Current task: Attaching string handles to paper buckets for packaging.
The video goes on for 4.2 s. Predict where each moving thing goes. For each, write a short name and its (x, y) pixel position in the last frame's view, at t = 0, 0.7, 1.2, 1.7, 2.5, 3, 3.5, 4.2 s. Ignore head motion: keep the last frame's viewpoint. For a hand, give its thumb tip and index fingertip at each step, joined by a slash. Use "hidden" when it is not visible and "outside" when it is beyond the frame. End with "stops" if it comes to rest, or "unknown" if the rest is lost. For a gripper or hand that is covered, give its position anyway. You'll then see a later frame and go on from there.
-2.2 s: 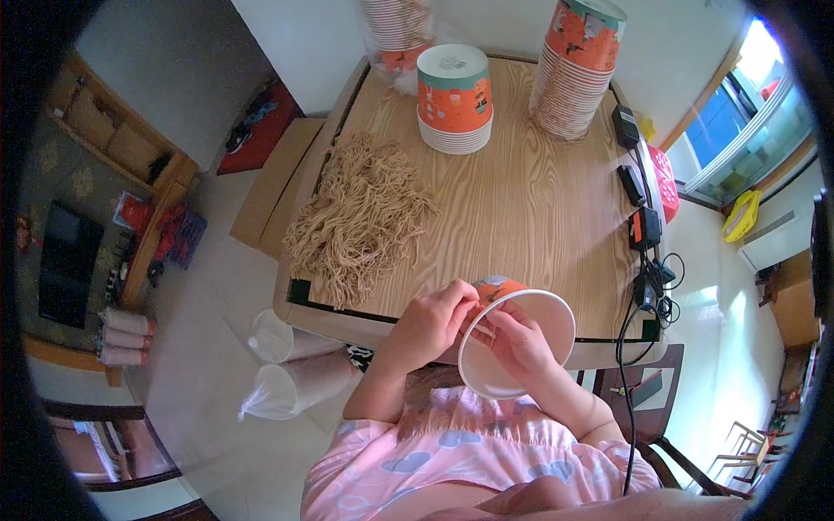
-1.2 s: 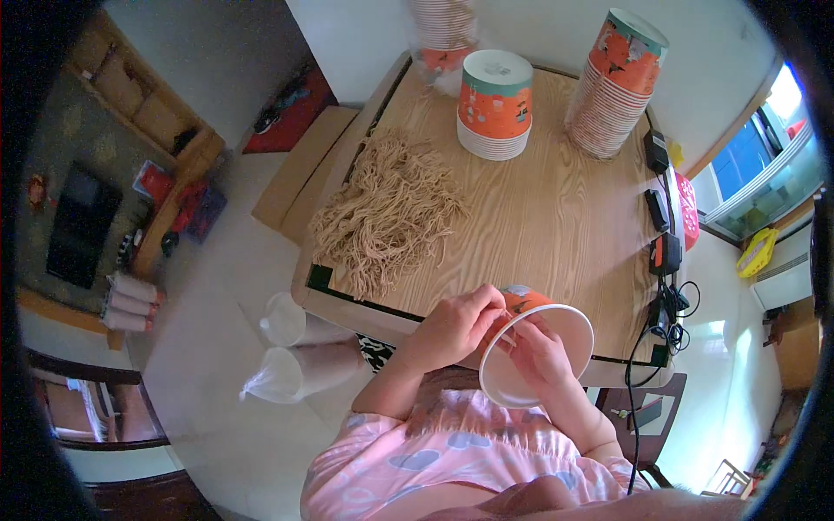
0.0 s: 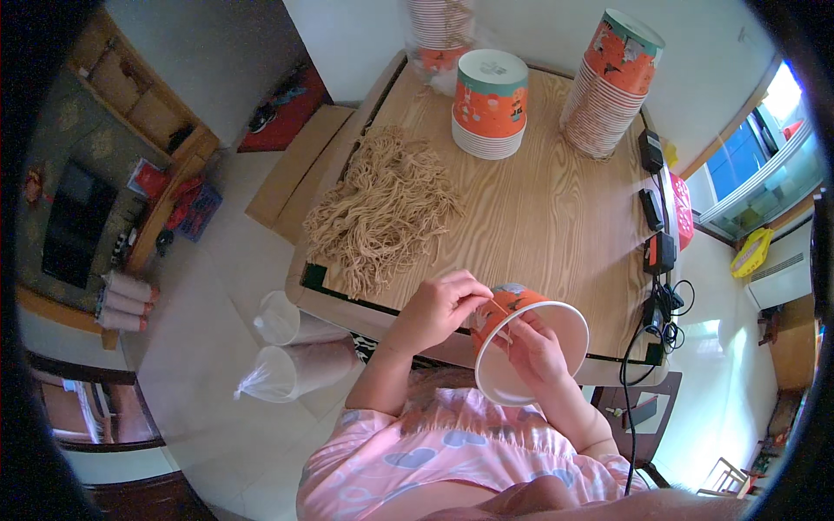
orange paper bucket with white interior: (526, 344) (517, 304) (517, 315) (521, 356) (516, 366) stops
beige string handle: (498, 310) (490, 320) (502, 282) (491, 303) (526, 279) (531, 281) (520, 297) (520, 295)
left hand: (484, 302)/(488, 297) (482, 289)/(483, 297) (500, 277)/(500, 279) (509, 277)/(507, 281) (533, 286)/(525, 285) (529, 293)/(522, 292) (528, 287)/(514, 291) (525, 291)/(510, 294)
right hand: (515, 317)/(503, 307) (469, 373)/(469, 362) (517, 337)/(522, 310) (548, 314)/(551, 308) (532, 273)/(532, 275) (546, 260)/(544, 265) (533, 267)/(543, 284) (542, 282)/(544, 266)

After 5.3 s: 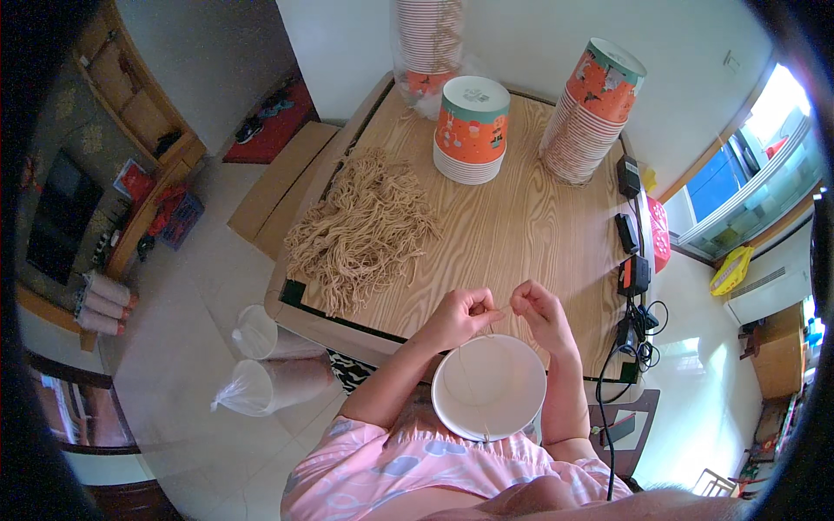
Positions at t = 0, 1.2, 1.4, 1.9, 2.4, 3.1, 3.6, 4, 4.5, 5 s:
beige string handle: (493, 320) (461, 339) (452, 369) (450, 366) (449, 368) (450, 370) (457, 369) (458, 368) (461, 384) (464, 397)
left hand: (501, 314)/(485, 319) (475, 303)/(475, 303) (482, 331)/(489, 313) (485, 322)/(478, 320) (482, 329)/(480, 328) (483, 325)/(491, 318) (474, 328)/(473, 327) (486, 326)/(494, 319) (486, 336)/(490, 329) (485, 332)/(486, 326)
right hand: (515, 300)/(513, 304) (487, 316)/(488, 318) (487, 315)/(488, 318) (489, 316)/(490, 321) (491, 315)/(491, 320) (493, 310)/(495, 317) (494, 304)/(496, 313) (497, 306)/(496, 313) (492, 313)/(494, 315) (496, 315)/(496, 318)

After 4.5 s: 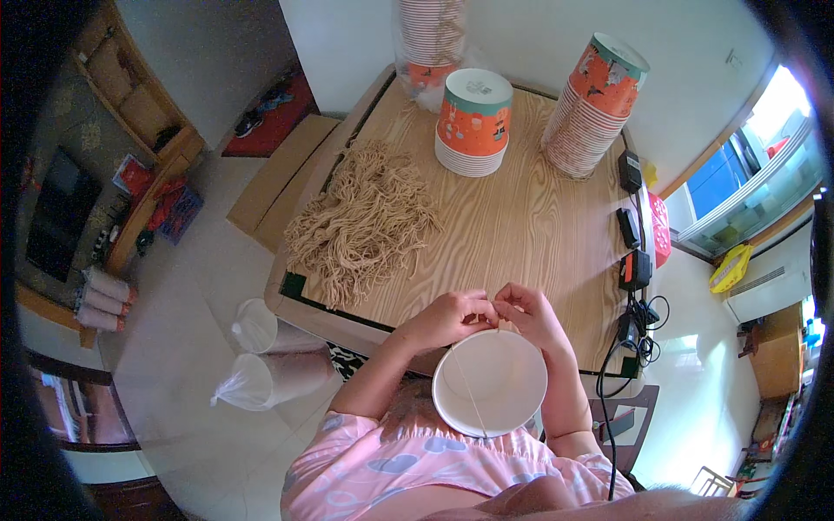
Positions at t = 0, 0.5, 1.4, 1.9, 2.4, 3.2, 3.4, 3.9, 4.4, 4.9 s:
beige string handle: (464, 378) (467, 390) (467, 394) (465, 395) (460, 393) (455, 388) (451, 383) (442, 376) stops
left hand: (490, 329)/(493, 322) (489, 325)/(489, 319) (488, 324)/(486, 320) (488, 321)/(485, 318) (489, 325)/(487, 323) (491, 324)/(488, 324) (491, 324)/(488, 324) (487, 313)/(486, 315) stops
right hand: (496, 305)/(497, 307) (499, 308)/(500, 311) (495, 312)/(497, 315) (494, 312)/(497, 316) (495, 312)/(496, 316) (496, 314)/(498, 319) (496, 316)/(498, 320) (497, 321)/(502, 317) (495, 320)/(499, 320) (488, 329)/(493, 321)

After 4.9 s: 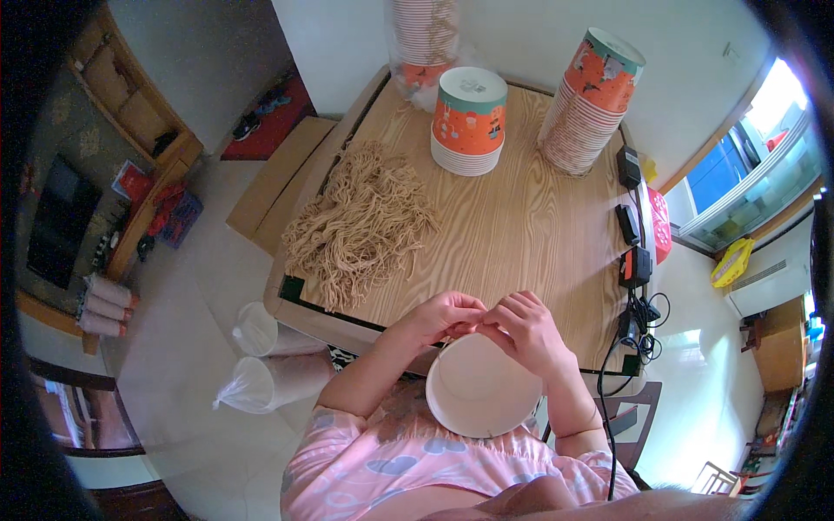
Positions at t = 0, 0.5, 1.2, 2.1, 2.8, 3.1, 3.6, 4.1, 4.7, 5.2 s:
beige string handle: (439, 375) (444, 375) (469, 386) (464, 377) (465, 376) (464, 376) (464, 376) (460, 371) (446, 375) (440, 377)
left hand: (484, 312)/(484, 320) (484, 313)/(484, 320) (481, 318)/(487, 317) (481, 316)/(485, 315) (481, 315)/(483, 314) (479, 312)/(482, 312) (482, 310)/(482, 313) (478, 307)/(478, 309) (472, 312)/(471, 311) (480, 330)/(486, 316)
right hand: (485, 330)/(490, 321) (483, 328)/(492, 319) (484, 321)/(490, 308) (496, 308)/(495, 308) (493, 320)/(495, 316) (492, 322)/(494, 316) (494, 322)/(497, 316) (491, 316)/(496, 309) (481, 330)/(485, 320) (487, 333)/(492, 325)

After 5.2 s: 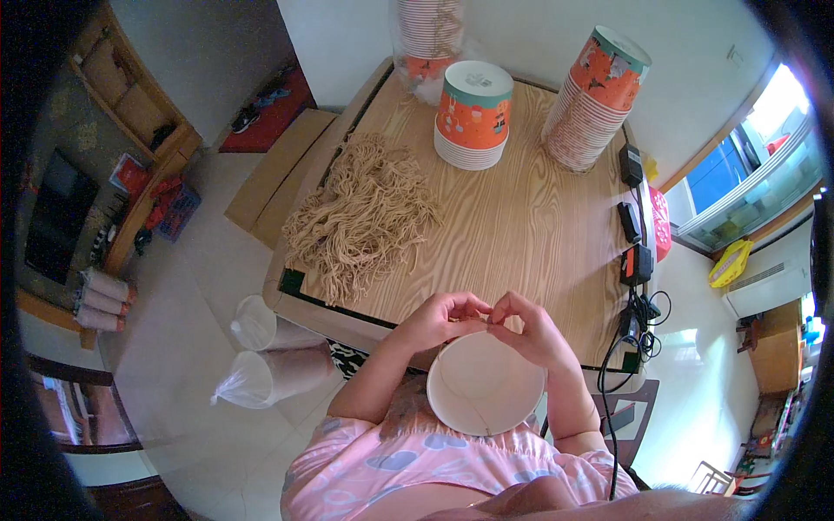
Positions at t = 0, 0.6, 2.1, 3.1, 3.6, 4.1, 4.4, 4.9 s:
beige string handle: (443, 373) (445, 367) (467, 363) stops
left hand: (484, 326)/(490, 312) (479, 318)/(481, 310) (484, 320)/(483, 313) (482, 312)/(480, 305) stops

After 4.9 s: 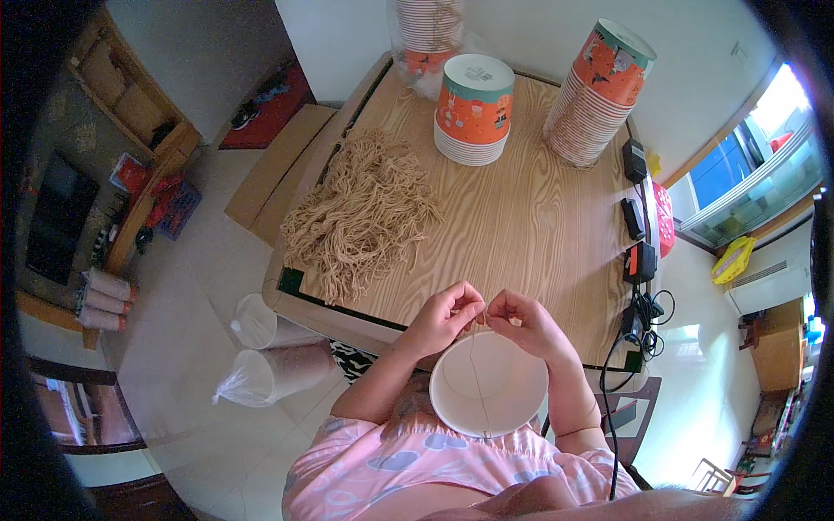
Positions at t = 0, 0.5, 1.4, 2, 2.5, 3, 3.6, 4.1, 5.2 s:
left hand: (481, 307)/(479, 308) (478, 304)/(477, 306) (483, 310)/(480, 308) (484, 313)/(483, 310) (483, 308)/(482, 308) (483, 313)/(480, 308) (483, 314)/(481, 311) (484, 313)/(482, 311) (482, 313)/(484, 292)

